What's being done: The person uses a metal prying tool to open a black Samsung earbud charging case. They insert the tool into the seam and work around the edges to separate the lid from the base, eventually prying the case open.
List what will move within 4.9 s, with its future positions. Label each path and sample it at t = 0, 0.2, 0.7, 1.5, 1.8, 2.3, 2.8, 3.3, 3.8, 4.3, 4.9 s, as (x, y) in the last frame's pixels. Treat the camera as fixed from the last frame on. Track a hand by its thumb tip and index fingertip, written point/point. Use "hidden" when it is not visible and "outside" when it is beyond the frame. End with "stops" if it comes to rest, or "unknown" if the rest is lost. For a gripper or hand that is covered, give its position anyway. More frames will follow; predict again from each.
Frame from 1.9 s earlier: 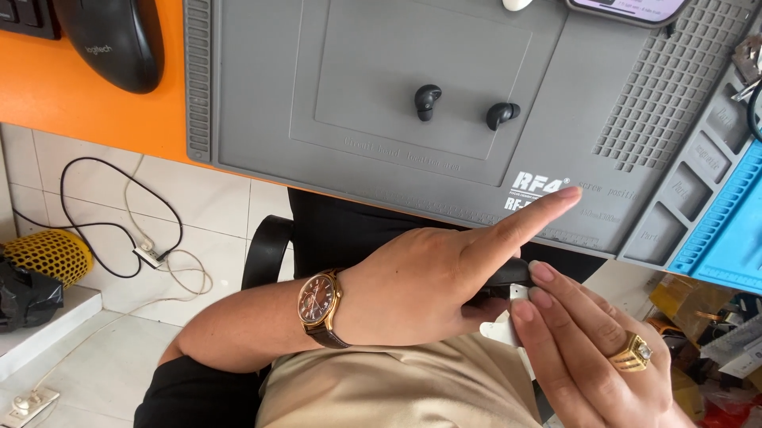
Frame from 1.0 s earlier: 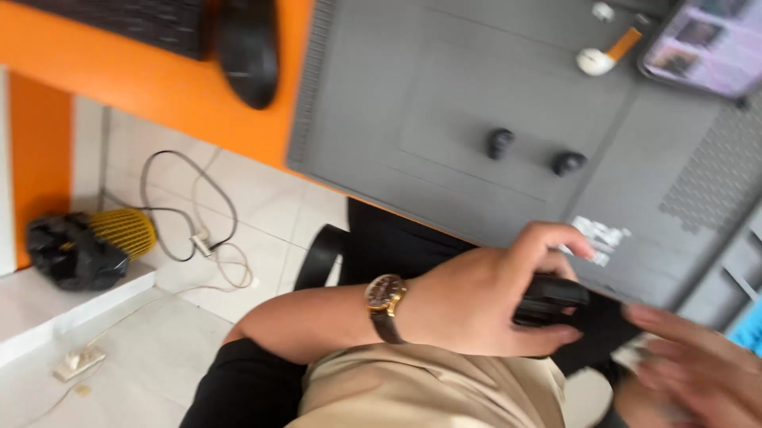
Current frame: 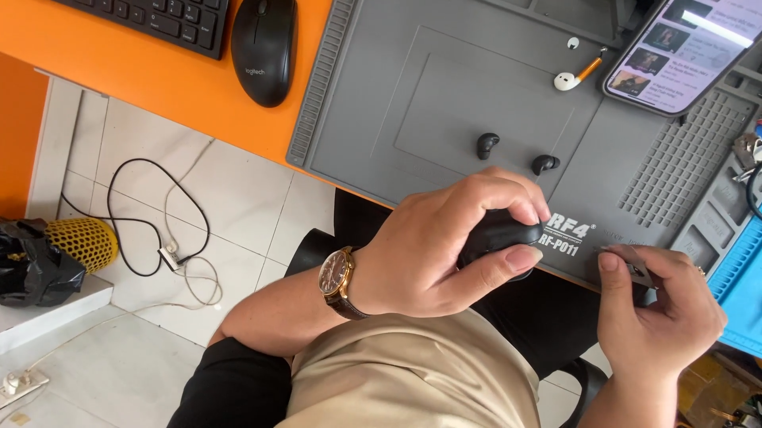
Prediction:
black Samsung earbud charging case: (500, 243) (509, 249) (498, 251) (529, 269) (546, 266) (573, 257) (546, 262) (474, 191) (468, 194) (500, 224) (497, 257)
thin metal prying tool: (633, 266) (636, 266) (651, 251) (643, 257) (639, 260) (634, 277) (591, 280) (626, 219) (626, 219) (613, 247) (559, 266)
left hand: (526, 252)/(527, 212) (500, 241)/(527, 214) (519, 263)/(524, 240) (558, 312)/(600, 185) (548, 292)/(602, 191) (570, 285)/(593, 222) (558, 261)/(579, 238) (482, 166)/(496, 168) (475, 174)/(489, 170) (500, 226)/(524, 196) (500, 241)/(515, 228)
right hand: (611, 247)/(620, 254) (612, 245)/(624, 251) (633, 241)/(659, 222) (539, 289)/(546, 251) (610, 273)/(577, 248) (590, 273)/(595, 265) (566, 296)/(559, 279) (616, 212)/(663, 138) (755, 80)/outside (607, 257)/(628, 259) (558, 263)/(562, 267)

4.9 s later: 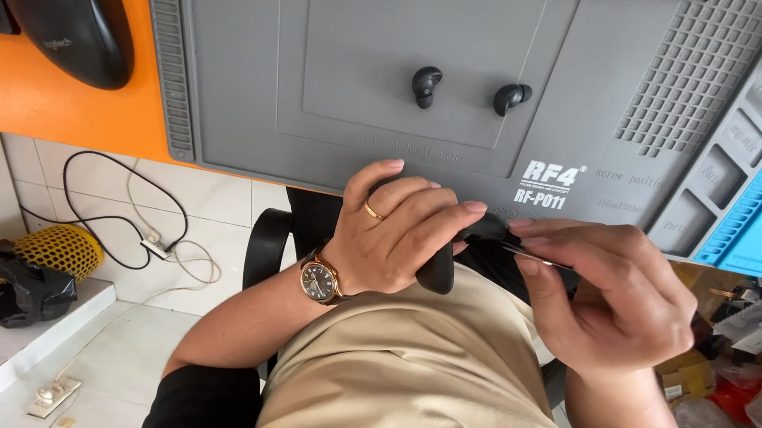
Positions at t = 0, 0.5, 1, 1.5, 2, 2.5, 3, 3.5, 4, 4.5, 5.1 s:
black Samsung earbud charging case: (455, 247) (456, 246) (463, 225) (453, 215) (452, 224) (430, 251) (436, 283) (446, 302) (447, 307) (454, 307) (459, 318)
thin metal prying tool: (533, 256) (503, 246) (519, 217) (517, 212) (501, 219) (499, 235) (531, 314) (531, 327) (514, 338) (499, 336) (504, 335)
left hand: (456, 228)/(475, 203) (445, 211)/(476, 198) (487, 255)/(467, 176) (480, 269)/(472, 223) (459, 237)/(458, 222) (413, 242)/(450, 212) (475, 280)/(477, 220) (496, 315)/(489, 264) (474, 314)/(481, 265) (465, 311)/(480, 259) (467, 318)/(494, 272)
right hand: (532, 245)/(539, 248) (522, 236)/(522, 240) (515, 203)/(517, 212) (514, 205)/(519, 208) (501, 211)/(499, 211) (494, 218)/(494, 236) (517, 295)/(537, 301) (518, 310)/(530, 310) (506, 312)/(510, 307) (504, 307)/(504, 304) (546, 308)/(506, 301)

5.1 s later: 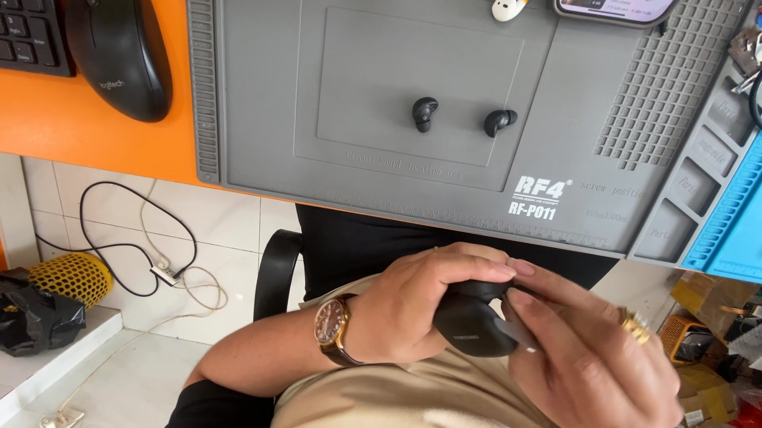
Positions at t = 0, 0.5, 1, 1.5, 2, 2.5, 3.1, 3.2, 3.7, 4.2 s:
black Samsung earbud charging case: (474, 316) (466, 341) (461, 336) (470, 337) (473, 331) (476, 340) (468, 330) (457, 307) (453, 288) (451, 302)
thin metal prying tool: (517, 326) (538, 328) (571, 367) (545, 369) (512, 350) (542, 335) (617, 367) (612, 355) (548, 319) (533, 315)
left hand: (481, 318)/(504, 271) (472, 350)/(509, 312) (477, 340)/(493, 310) (497, 334)/(504, 302) (498, 364)/(507, 294) (460, 324)/(512, 306) (481, 352)/(490, 300) (470, 322)/(467, 273) (457, 292)/(464, 253) (460, 303)/(461, 276)
right hand: (554, 302)/(517, 296) (511, 311)/(521, 315) (540, 345)/(542, 336) (518, 341)/(534, 327) (512, 320)/(516, 310) (530, 307)/(524, 311) (592, 355)/(580, 333) (603, 353)/(582, 328) (520, 293)/(518, 309) (521, 287)/(526, 303)

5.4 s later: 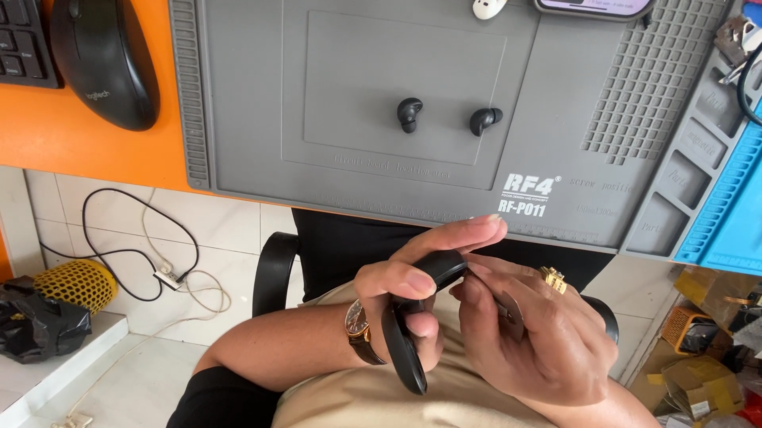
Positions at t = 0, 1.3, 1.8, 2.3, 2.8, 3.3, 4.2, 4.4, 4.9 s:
black Samsung earbud charging case: (417, 307) (360, 200) (365, 213) (405, 240) (399, 264) (405, 268) (421, 267) (412, 269) (406, 263)
thin metal prying tool: (502, 306) outside (752, 232) (727, 256) (747, 240) outside (553, 276) (548, 291) (521, 295)
left hand: (414, 321)/(425, 290) (355, 191)/(369, 164) (373, 204)/(372, 179) (424, 223)/(433, 206) (421, 258)/(437, 239) (427, 257)/(438, 238) (420, 276)/(433, 233) (406, 274)/(427, 239) (398, 266)/(419, 234)
right hand: (484, 273)/(485, 279) outside (755, 244)/(753, 229) (713, 251)/(737, 226) (733, 223)/outside outside (524, 278)/(549, 258) (514, 276)/(516, 268) (473, 266)/(487, 268)

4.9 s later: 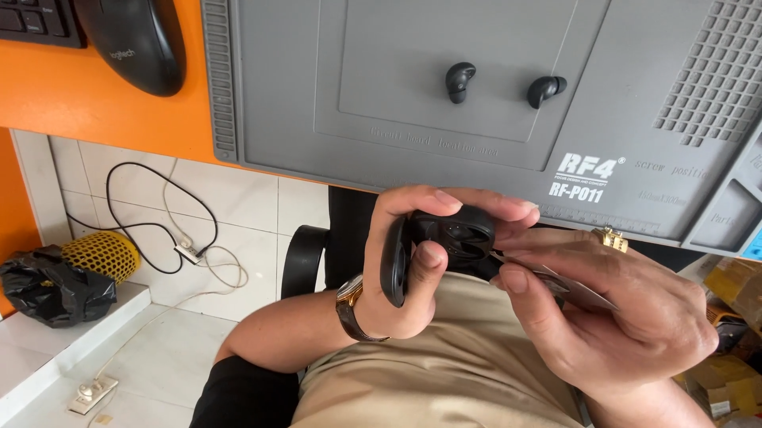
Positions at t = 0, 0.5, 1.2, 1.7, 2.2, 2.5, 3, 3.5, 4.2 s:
black Samsung earbud charging case: (436, 244) (435, 244) (431, 234) (434, 231) (442, 234) (448, 232) (457, 218) (467, 213) (471, 234)
thin metal prying tool: (562, 285) (562, 278) (534, 242) (538, 238) (545, 234) (552, 237) (644, 220) (631, 212) (561, 240)
left hand: (427, 246)/(452, 211) (434, 248)/(452, 217) (422, 237)/(455, 206) (428, 227)/(462, 200) (444, 217)/(475, 197) (451, 224)/(482, 185) (453, 214)/(492, 173) (462, 213)/(485, 184) (480, 236)/(488, 196)
right hand: (508, 251)/(523, 254) (515, 236)/(520, 241) (501, 210)/(495, 213) (509, 207)/(501, 213) (513, 204)/(518, 206) (505, 212)/(525, 207) (615, 230)/(611, 220) (622, 224)/(598, 223) (547, 224)/(552, 220)

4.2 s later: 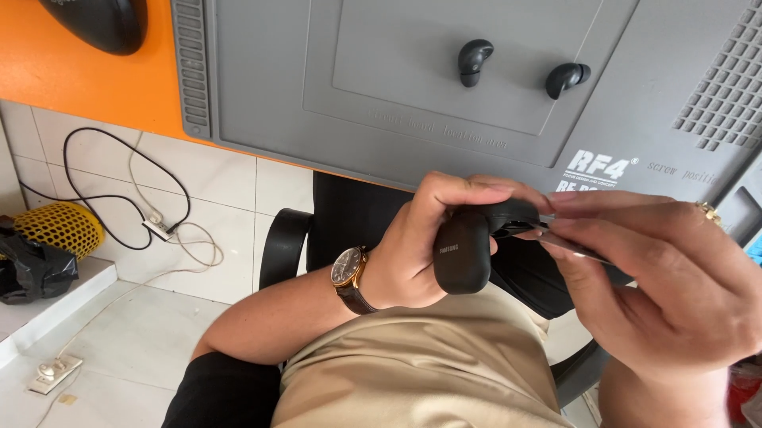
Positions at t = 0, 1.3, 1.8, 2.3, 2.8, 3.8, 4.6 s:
black Samsung earbud charging case: (479, 238) (481, 226) (473, 239) (451, 264) (444, 297) (465, 293) (448, 309)
thin metal prying tool: (571, 246) (524, 206) (545, 205) (526, 226) (533, 255) (531, 286) (552, 262)
left hand: (487, 241)/(501, 197) (491, 227)/(503, 178) (485, 242)/(493, 200) (457, 298)/(459, 223) (473, 296)/(469, 267) (491, 305)/(474, 243) (492, 286)/(479, 278)
right hand: (557, 229)/(563, 225) (557, 211)/(545, 208) (535, 214)/(559, 233) (507, 236)/(535, 248) (506, 274)/(544, 277) (528, 269)/(544, 279) (504, 284)/(547, 299)

